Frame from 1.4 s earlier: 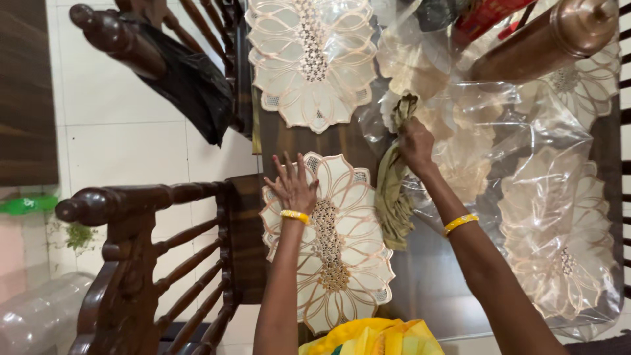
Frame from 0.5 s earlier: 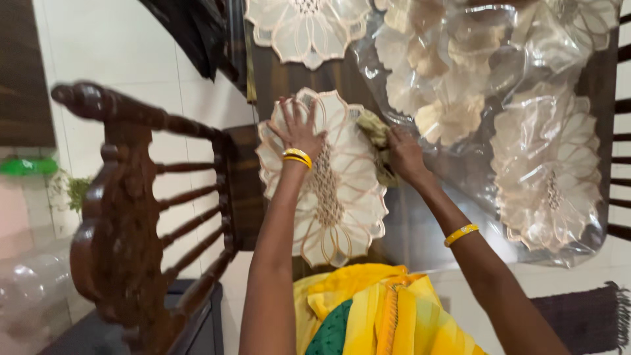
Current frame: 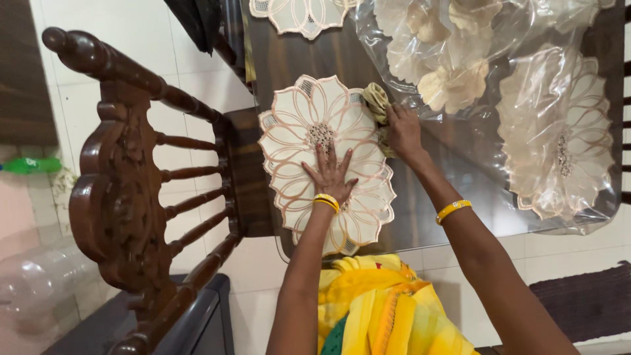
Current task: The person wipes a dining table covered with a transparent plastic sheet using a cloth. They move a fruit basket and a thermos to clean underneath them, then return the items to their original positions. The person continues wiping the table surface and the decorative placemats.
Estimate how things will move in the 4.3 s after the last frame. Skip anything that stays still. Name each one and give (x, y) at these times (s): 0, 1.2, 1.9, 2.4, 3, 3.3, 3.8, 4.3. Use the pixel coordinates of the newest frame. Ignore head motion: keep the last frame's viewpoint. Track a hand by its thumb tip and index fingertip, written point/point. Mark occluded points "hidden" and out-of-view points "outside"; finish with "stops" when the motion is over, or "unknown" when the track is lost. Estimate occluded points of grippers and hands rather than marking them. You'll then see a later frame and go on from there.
olive green cloth: (380, 113) (352, 15) (372, 81) (369, 46) (343, 76) (331, 80) (383, 99) (424, 172)
left hand: (357, 179)/(350, 148) (337, 106)/(326, 73) (337, 103)/(326, 71) (335, 104)/(324, 73) (330, 105)/(301, 78) (330, 105)/(318, 79) (333, 106)/(315, 74) (334, 115)/(318, 75)
right hand: (394, 121)/(389, 104) (346, 39)/(345, 18) (355, 32)/outside (361, 60)/(361, 34) (297, 66)/(281, 53) (276, 79)/(265, 70) (390, 121)/(389, 107) (431, 168)/(431, 159)

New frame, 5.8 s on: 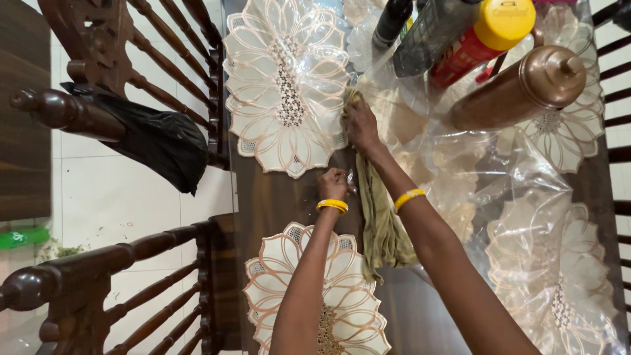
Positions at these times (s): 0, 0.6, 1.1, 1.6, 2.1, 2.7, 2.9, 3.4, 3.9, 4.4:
olive green cloth: (378, 207) (395, 189) (384, 189) (411, 189) (437, 186) (377, 200) (363, 170) (356, 171) (362, 163) (385, 148)
transparent plastic sheet: (454, 177) (455, 181) (450, 181) (452, 181) (457, 181) (442, 174) (449, 167) (445, 174) (444, 169) (446, 166)
right hand: (344, 121)/(343, 114) (369, 141)/(365, 129) (375, 192)/(369, 181) (382, 162)/(381, 144) (392, 137)/(390, 130) (351, 167)/(345, 155) (340, 100)/(337, 89) (335, 169)/(327, 155) (320, 108)/(317, 97) (373, 94)/(375, 87)

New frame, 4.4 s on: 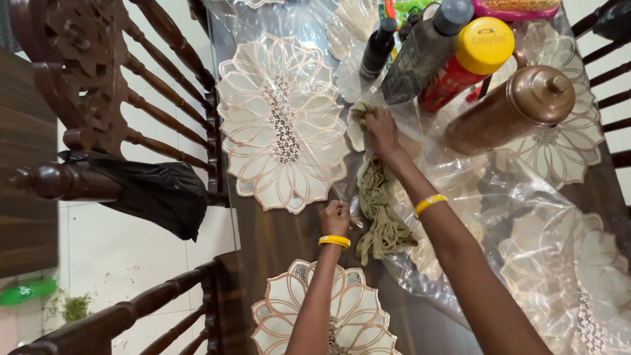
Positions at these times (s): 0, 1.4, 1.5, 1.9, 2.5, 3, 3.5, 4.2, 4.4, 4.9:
olive green cloth: (378, 197) (453, 341) (453, 341) (453, 341) (381, 305) (403, 285) (372, 213) (368, 183) (369, 168) (363, 155)
transparent plastic sheet: (449, 187) (463, 210) (462, 212) (452, 225) (441, 225) (446, 202) stops
left hand: (346, 206)/(348, 207) (381, 233)/(374, 202) (385, 222)/(392, 191) (374, 223)/(387, 204) (371, 221)/(377, 202) (370, 217)/(374, 183) (350, 210)/(357, 186) (368, 208)/(367, 185) stops
right hand: (366, 124)/(367, 118) (412, 224)/(420, 210) (415, 237)/(419, 229) (406, 271)/(407, 264) (377, 264)/(375, 249) (408, 240)/(410, 237) (355, 164)/(352, 155) (363, 141)/(362, 137) (378, 121)/(378, 120) (361, 165)/(359, 160)

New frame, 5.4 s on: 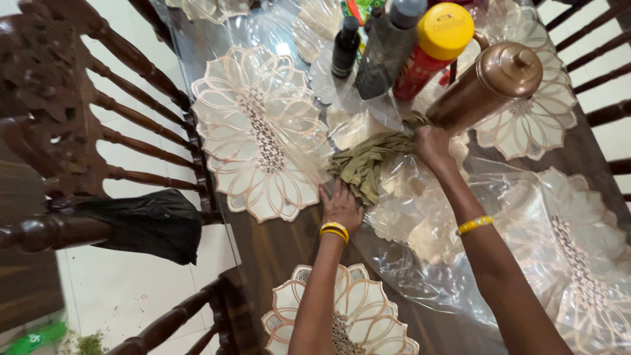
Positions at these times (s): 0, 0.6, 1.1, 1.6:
olive green cloth: (373, 158) (470, 168) (427, 147) (427, 147)
right hand: (416, 136)/(416, 136) (511, 162)/(509, 162) (362, 120)/(362, 112) (364, 125)/(364, 138)

